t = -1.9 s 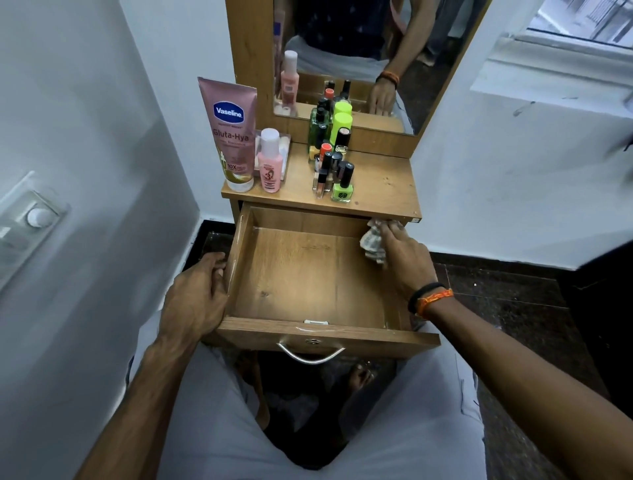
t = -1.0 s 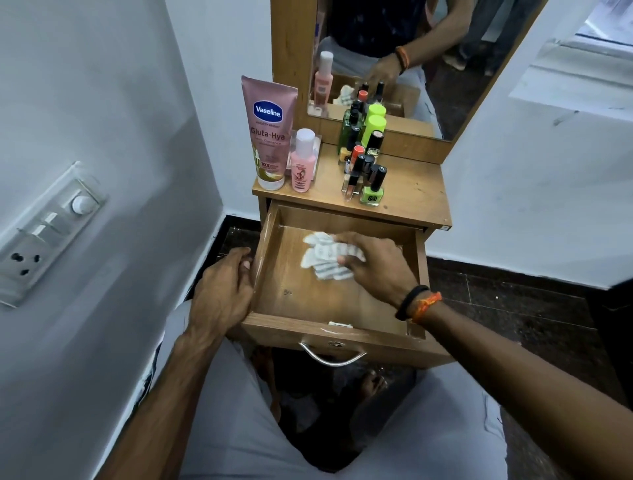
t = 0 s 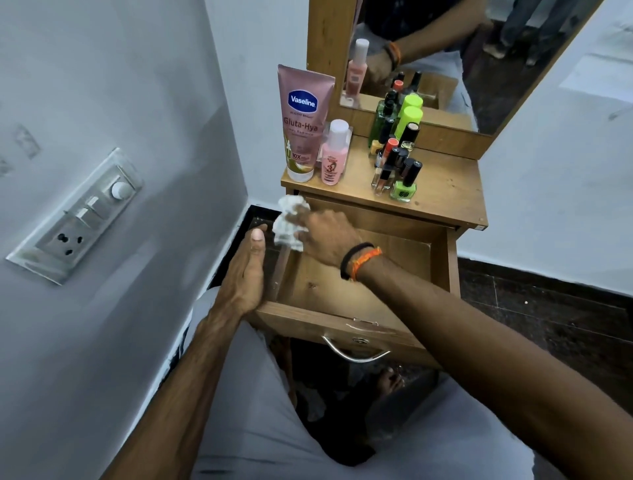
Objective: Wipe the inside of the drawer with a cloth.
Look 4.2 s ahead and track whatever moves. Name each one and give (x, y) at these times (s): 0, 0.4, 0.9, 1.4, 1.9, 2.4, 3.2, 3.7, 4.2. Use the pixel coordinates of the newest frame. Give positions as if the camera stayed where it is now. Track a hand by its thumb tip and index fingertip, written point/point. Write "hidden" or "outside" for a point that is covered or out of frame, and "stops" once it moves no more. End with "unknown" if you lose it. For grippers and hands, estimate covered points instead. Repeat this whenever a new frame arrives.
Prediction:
checkered cloth: (290, 222) (279, 273) (273, 279) (310, 229) (282, 273) (334, 324) (329, 318) (448, 339) (436, 287)
left hand: (257, 225)/(279, 224) (214, 238)/(253, 236) (219, 234)/(257, 235) (229, 236)/(259, 237) (215, 234)/(255, 240) (262, 243)/(266, 251) (268, 249)/(263, 247) (267, 256)/(264, 250) (269, 254)/(261, 242)
right hand: (295, 230)/(287, 210) (298, 288)/(270, 270) (293, 289)/(251, 278) (330, 243)/(300, 222) (274, 274)/(266, 256) (367, 338)/(336, 326) (356, 346)/(326, 320) (489, 382)/(456, 342) (453, 306)/(442, 276)

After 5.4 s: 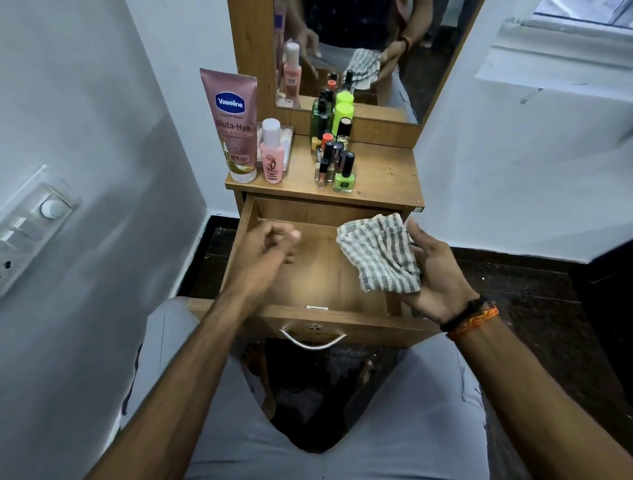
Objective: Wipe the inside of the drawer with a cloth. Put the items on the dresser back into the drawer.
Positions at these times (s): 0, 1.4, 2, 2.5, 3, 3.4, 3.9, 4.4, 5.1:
checkered cloth: (381, 253) (384, 256) (411, 174) (395, 160) (393, 154) (396, 162) stops
green nail polish with black cap: (345, 175) (345, 175) (345, 175) (345, 175) (345, 175) (345, 175) (346, 172) (350, 171) (359, 240)
small pinkish nail polish with black cap: (322, 174) (322, 174) (322, 174) (322, 174) (322, 174) (322, 174) (323, 173) (323, 171) (338, 225)
left hand: (297, 236)/(296, 232) (370, 257)/(377, 241) (403, 187)/(405, 167) unknown
right hand: (405, 222)/(365, 233) (402, 237)/(391, 239) (417, 174)/(422, 156) (401, 162)/(405, 155) (420, 148)/(415, 145) (352, 178)/(362, 166) (334, 177)/(354, 173) (339, 172)/(354, 171) (346, 240)/(358, 245)

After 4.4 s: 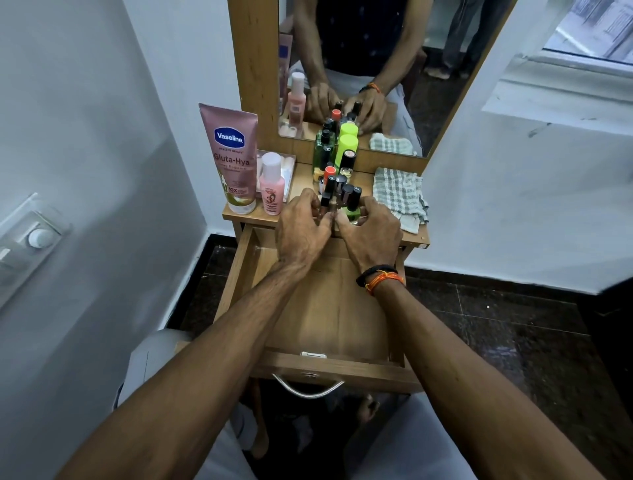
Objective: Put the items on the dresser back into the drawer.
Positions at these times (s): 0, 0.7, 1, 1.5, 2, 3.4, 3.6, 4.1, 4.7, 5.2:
green nail polish with black cap: (352, 205) (361, 275) (361, 266) (371, 265) (365, 264) (375, 262) stops
small pinkish nail polish with black cap: (324, 205) (338, 261) (341, 270) (349, 265) (352, 265) (352, 260) (354, 259) (362, 259) stops
left hand: (333, 210)/(318, 203) (341, 272)/(332, 264) (339, 278)/(338, 274) (347, 271)/(345, 268) (343, 273)/(346, 265) (348, 268)/(350, 264) (352, 268)/(353, 263) (356, 268)/(357, 264) (354, 268)/(349, 263) (330, 238)/(325, 247)
right hand: (341, 207)/(357, 205) (347, 278)/(359, 282) (352, 265)/(364, 270) (362, 266)/(375, 268) (366, 297)/(366, 296) (359, 301)/(355, 270) (361, 299)/(358, 270) (360, 300)/(359, 299) (362, 299)/(360, 296) (358, 233)/(358, 230)

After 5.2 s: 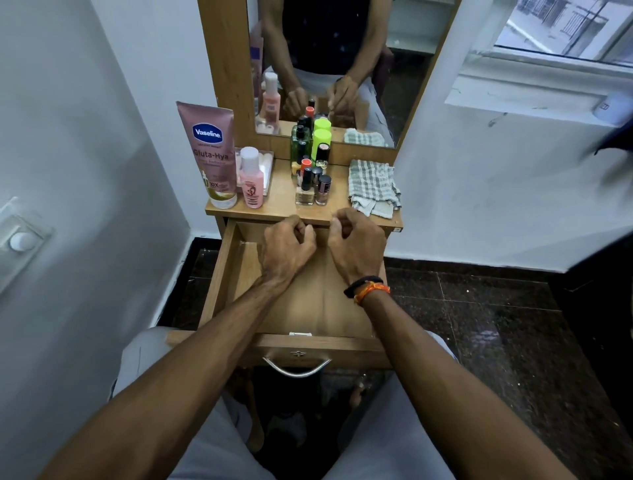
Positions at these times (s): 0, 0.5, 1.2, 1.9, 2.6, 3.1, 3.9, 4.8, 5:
square beige nail polish with black cap: (306, 189) (306, 189) (308, 189) (319, 255) (319, 259) (327, 258) (338, 255) (347, 257) (346, 255)
brown nail polish with dark gray cap: (322, 190) (323, 189) (328, 190) (351, 271) (353, 264) (353, 266) (360, 261) stops
left hand: (310, 226)/(306, 235) (301, 202)/(291, 193) (311, 203)/(296, 188) (316, 269)/(314, 255) (317, 274)/(316, 264) (326, 271)/(325, 258) (333, 270)/(333, 256) (340, 269)/(339, 257) (330, 256)/(328, 251)
right hand: (335, 219)/(335, 216) (317, 197)/(331, 186) (320, 197)/(333, 189) (349, 280)/(353, 279) (338, 285)/(341, 284) (338, 295)/(336, 285) (337, 288)/(341, 293) (341, 290)/(342, 292) (339, 278)/(340, 287)

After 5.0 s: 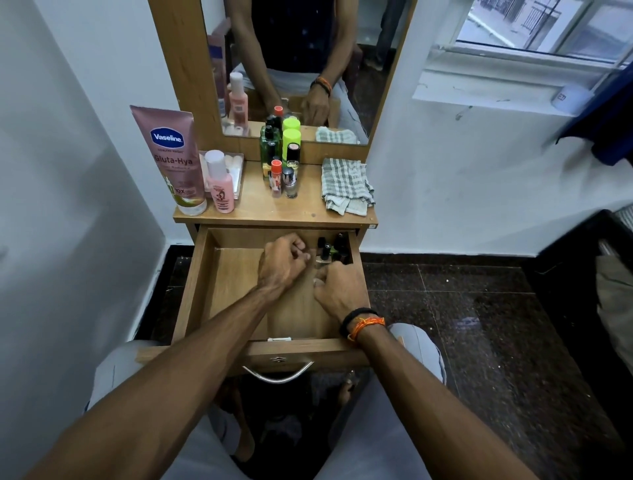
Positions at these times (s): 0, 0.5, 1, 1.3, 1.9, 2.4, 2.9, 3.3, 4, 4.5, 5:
silver nail polish with gray cap: (291, 182) (291, 182) (290, 181) (290, 180) (316, 194) (325, 267) (326, 270) (321, 274) (326, 275) (336, 272) (343, 270)
slim tube with orange cap: (276, 175) (276, 175) (276, 174) (275, 173) (278, 176) (284, 229) (303, 265) (300, 268) (309, 262) (316, 266) (321, 265)
left hand: (307, 257)/(305, 252) (277, 201)/(266, 193) (284, 192)/(269, 181) (282, 188)/(268, 181) (286, 184)/(273, 176) (296, 229)/(288, 227) (302, 273)/(303, 273) (305, 282)/(304, 278) (314, 278)/(309, 268) (317, 278)/(316, 269) (319, 276)/(319, 270)
right hand: (317, 279)/(319, 288) (300, 201)/(304, 193) (286, 196)/(303, 182) (285, 193)/(301, 179) (305, 208)/(321, 191) (318, 275)/(325, 268) (328, 272)/(332, 270) (334, 284)/(340, 285) (315, 307)/(312, 295) (316, 303)/(319, 296) (321, 301)/(322, 296)

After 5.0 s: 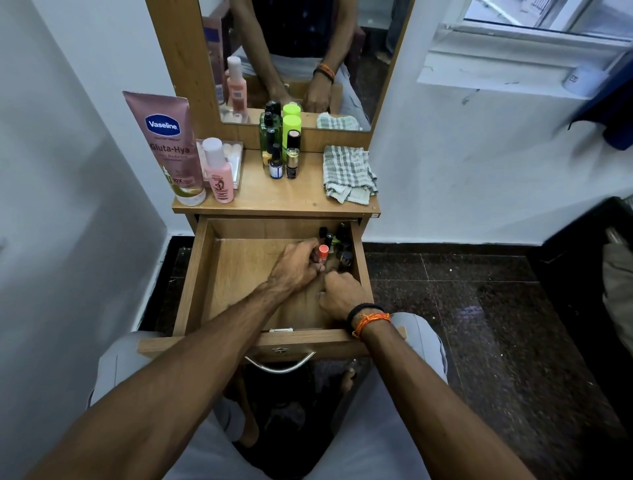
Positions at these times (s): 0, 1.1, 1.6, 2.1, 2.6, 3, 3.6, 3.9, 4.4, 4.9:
left hand: (321, 266)/(321, 260) (332, 267)/(330, 263) (332, 265)/(329, 261) (332, 262)/(328, 262) (330, 265)/(327, 263) (332, 266)/(327, 262) (332, 269)/(327, 261) (332, 272)/(325, 262) (335, 266)/(330, 262) (335, 271)/(326, 262)
right hand: (323, 291)/(324, 287) (349, 281)/(347, 273) (347, 279)/(345, 274) stops

